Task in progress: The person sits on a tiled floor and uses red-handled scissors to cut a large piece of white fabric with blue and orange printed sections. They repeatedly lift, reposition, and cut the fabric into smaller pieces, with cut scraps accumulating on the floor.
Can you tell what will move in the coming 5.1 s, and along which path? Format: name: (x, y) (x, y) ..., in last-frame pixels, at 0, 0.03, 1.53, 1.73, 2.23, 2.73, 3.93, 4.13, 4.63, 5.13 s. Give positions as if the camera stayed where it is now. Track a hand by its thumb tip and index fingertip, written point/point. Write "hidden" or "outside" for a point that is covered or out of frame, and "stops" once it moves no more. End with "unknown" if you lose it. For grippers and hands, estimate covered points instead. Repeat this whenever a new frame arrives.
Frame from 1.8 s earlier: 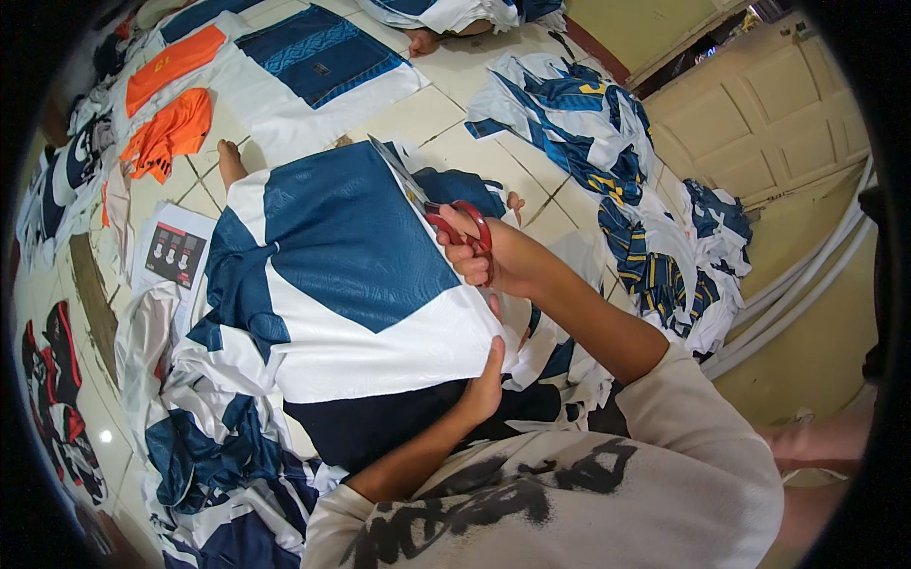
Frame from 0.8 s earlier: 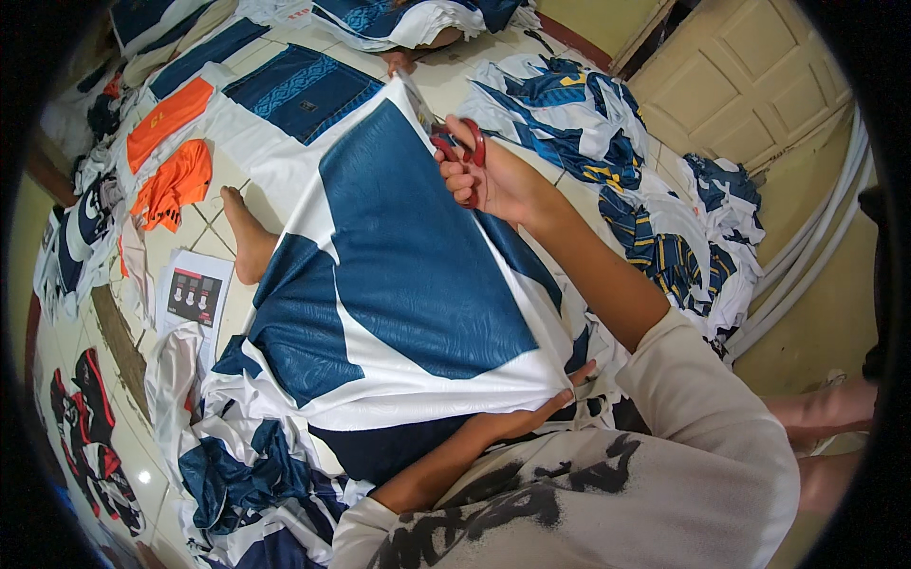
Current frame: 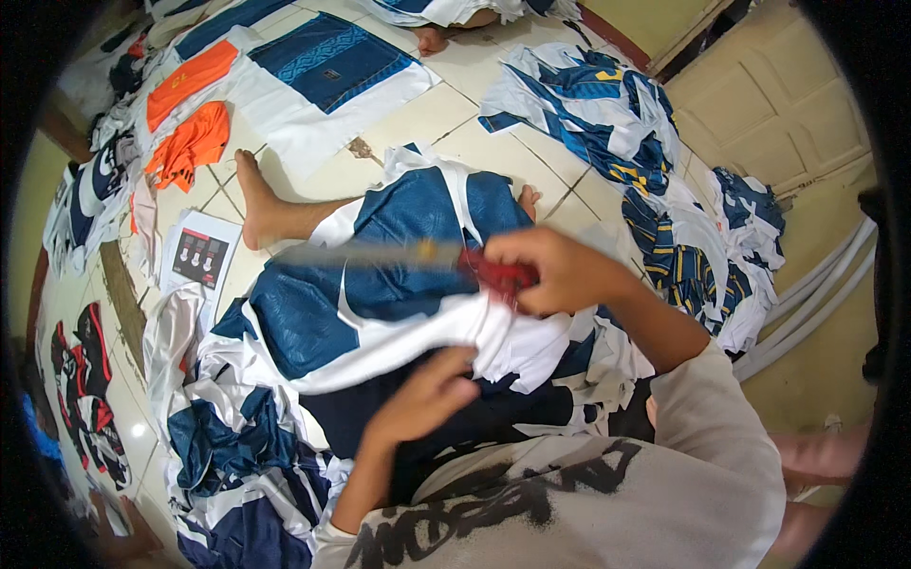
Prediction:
red-handled scissors: (455, 259) (466, 228) (508, 334) (490, 392) (472, 350) (444, 268) (434, 140) (445, 124) (470, 95) (470, 365)
large white fabric with blue panels: (370, 292) (369, 285) (338, 252) (337, 252) (339, 256) (315, 278) (321, 274) (336, 261) (350, 271) (336, 297)
left hand: (463, 380)/(465, 348) (423, 365)/(432, 335) (402, 282)/(418, 279) (383, 264)/(407, 263) (406, 303)/(453, 283) (441, 318)/(483, 311) (532, 377)/(546, 337) (543, 392)/(565, 355) (551, 409)/(575, 378) (546, 387)/(554, 373)
right hand: (514, 306)/(505, 286) (519, 279)/(510, 259) (546, 344)/(529, 378) (524, 416)/(518, 433) (487, 370)/(488, 395) (457, 277)/(467, 306) (442, 124)/(438, 161) (454, 104)/(449, 139) (469, 103)/(471, 129) (524, 390)/(508, 348)

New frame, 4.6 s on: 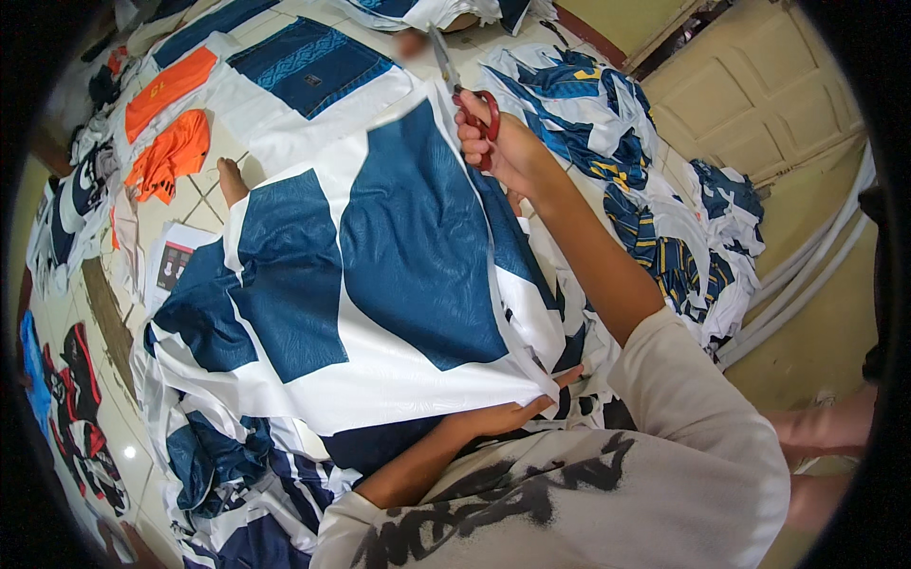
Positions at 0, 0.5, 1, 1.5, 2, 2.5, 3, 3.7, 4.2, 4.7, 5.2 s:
red-handled scissors: (461, 97) (471, 365) (613, 186) (728, 75) (680, 44) (557, 190) (521, 348) (486, 318) (454, 263) (426, 214) (418, 169)
large white fabric with blue panels: (342, 277) (330, 305) (320, 313) (268, 351) (298, 89) (323, 249) (334, 258) (327, 272) (295, 297) (297, 300) (309, 293)
left hand: (551, 402)/(572, 371) (546, 382)/(552, 367) (246, 376)/(257, 349) unknown
right hand: (461, 105)/(462, 131) (526, 385)/(507, 345) (610, 254)/(612, 238) (708, 78)/(703, 75) (653, 50)/(653, 52) (542, 235)/(548, 220) (578, 365)/(547, 393) (505, 334)/(504, 360) (470, 265)/(486, 296) (437, 210)/(448, 249) (430, 155)/(435, 198)

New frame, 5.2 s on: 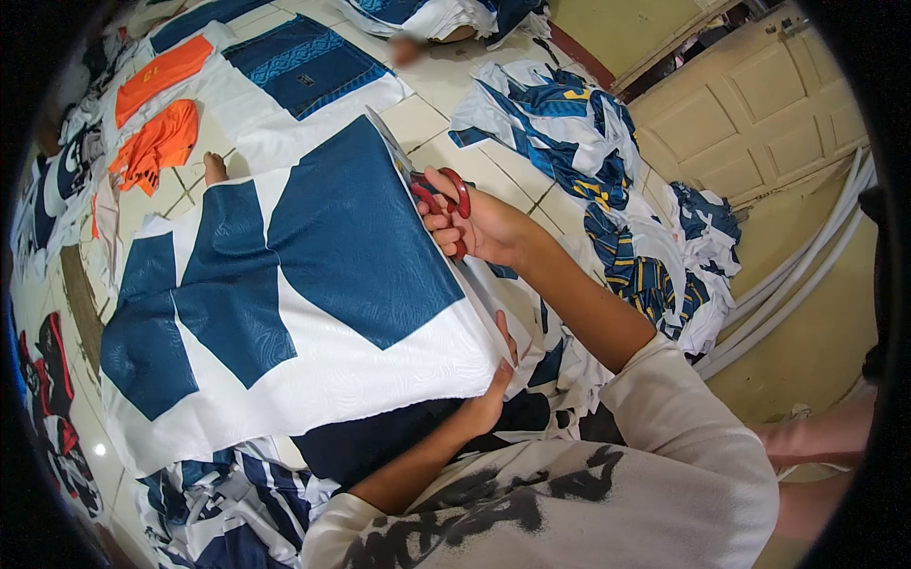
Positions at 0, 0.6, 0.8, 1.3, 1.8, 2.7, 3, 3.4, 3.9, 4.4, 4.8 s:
red-handled scissors: (414, 181) (445, 119) (460, 104) (443, 393) (448, 284) (528, 172) (510, 206) (491, 317) (448, 361) (420, 314) (396, 252)
large white fabric with blue panels: (292, 299) (315, 284) (322, 285) (306, 311) (286, 304) (281, 211) (291, 227) (294, 236) (292, 230) (271, 255) (250, 285)
left hand: (512, 363)/(504, 324) (545, 397)/(560, 361) (547, 396)/(562, 360) (542, 421)/(517, 397) (349, 379)/(361, 344) (86, 450)/(72, 432) (135, 401)/(139, 394) (348, 271)/(366, 267) (337, 261)/(380, 240) (367, 288)/(419, 268) (415, 304)/(449, 293)
right hand: (427, 167)/(429, 211) (448, 108)/(442, 143) (458, 95)/(451, 126) (507, 408)/(483, 380) (508, 319)/(493, 287) (517, 204)/(522, 196) (509, 247)/(512, 231) (516, 337)/(506, 359) (482, 367)/(471, 403) (437, 331)/(437, 354) (416, 255)/(424, 292)

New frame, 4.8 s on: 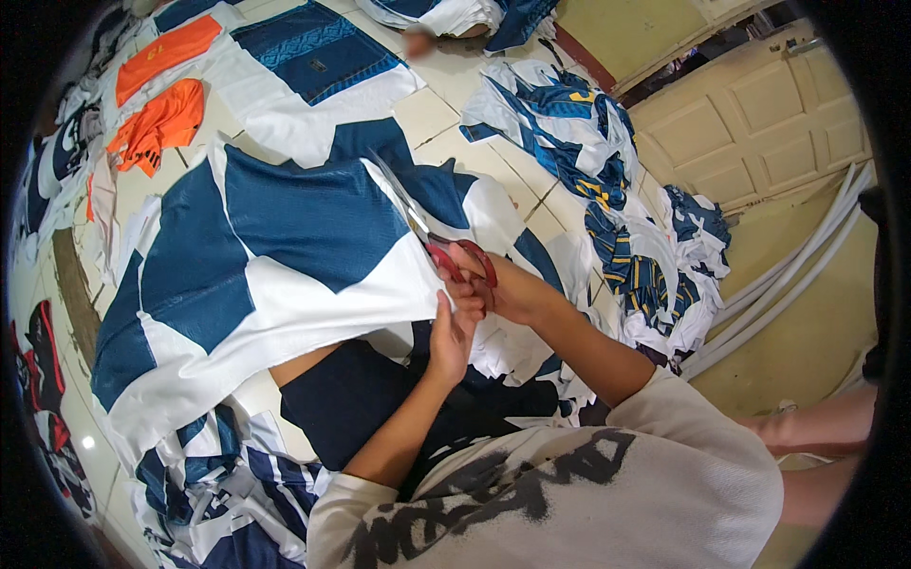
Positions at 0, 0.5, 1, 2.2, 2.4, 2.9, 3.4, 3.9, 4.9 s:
red-handled scissors: (428, 240) (429, 201) (434, 152) (457, 223) (463, 331) (692, 197) (698, 134) (701, 119) (595, 240)
large white fabric with blue panels: (263, 270) (269, 272) (298, 262) (322, 283) (324, 287) (378, 276) (356, 349) (307, 208) (367, 250)
left hand: (434, 293)/(467, 283) (473, 313)/(475, 287) (511, 332)/(523, 299) (537, 356)/(549, 336) (543, 375)/(537, 357) (145, 399)/(145, 374) unknown
right hand: (450, 244)/(453, 280) (444, 200)/(445, 236) (453, 146)/(444, 187) (475, 282)/(471, 265) (519, 362)/(500, 332) (675, 222)/(674, 209) (685, 141)/(685, 140) (683, 109)/(681, 107) (598, 270)/(577, 267)

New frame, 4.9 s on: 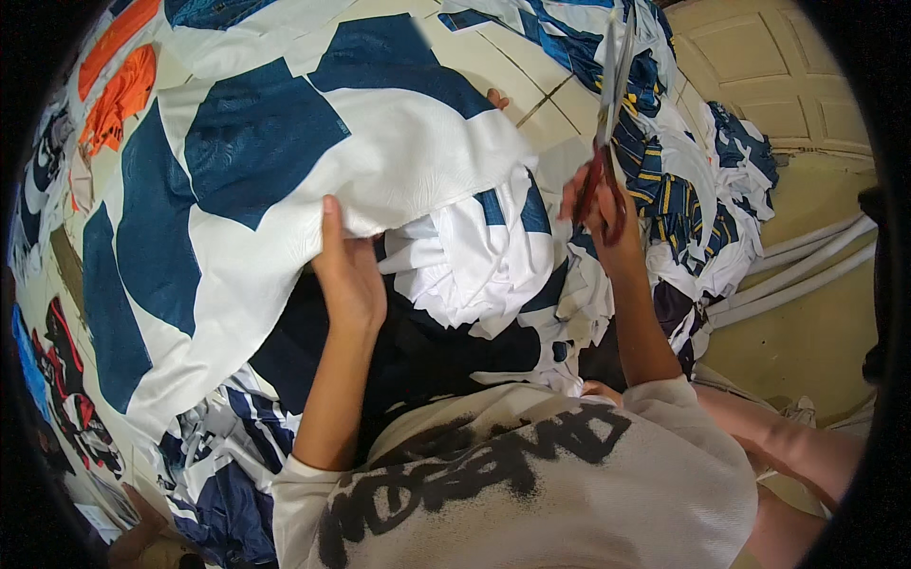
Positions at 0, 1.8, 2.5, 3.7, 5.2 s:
red-handled scissors: (602, 149) (432, 218) (355, 102) (404, 287) (569, 115)
large white fabric with blue panels: (270, 185) (258, 231) (246, 226) (253, 258) (249, 196)
left hand: (322, 203)/(336, 183) (437, 248)/(479, 229) (495, 281)/(493, 232) (551, 333)/(547, 279) (315, 275)/(341, 268)
right hand: (602, 192)/(578, 183) (463, 232)/(468, 269) (375, 79)/(379, 137) (462, 327)/(454, 289) (561, 179)/(527, 181)

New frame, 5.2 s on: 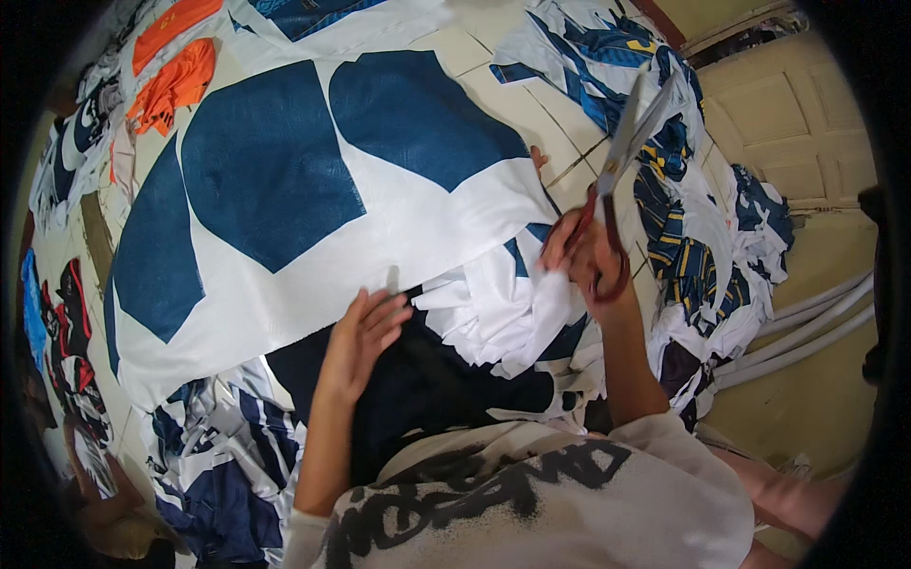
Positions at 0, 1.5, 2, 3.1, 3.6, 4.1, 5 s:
red-handled scissors: (605, 185) (441, 282) (412, 187) (421, 66) (396, 334) (561, 46) (573, 161)
large white fabric with blue panels: (299, 213) (286, 232) (266, 254) (296, 235) (259, 281) (329, 194) (314, 196)
left hand: (353, 299)/(376, 297) (417, 275)/(464, 266) (464, 298)/(490, 281) (522, 371)/(558, 350) (541, 390)/(558, 345) (144, 300)/(161, 271) (161, 392)/(171, 401)
right hand: (593, 243)/(561, 241) (459, 293)/(458, 328) (432, 187)/(428, 234) (422, 39)/(415, 82) (453, 365)/(434, 333) (568, 98)/(563, 82) (552, 203)/(561, 185)

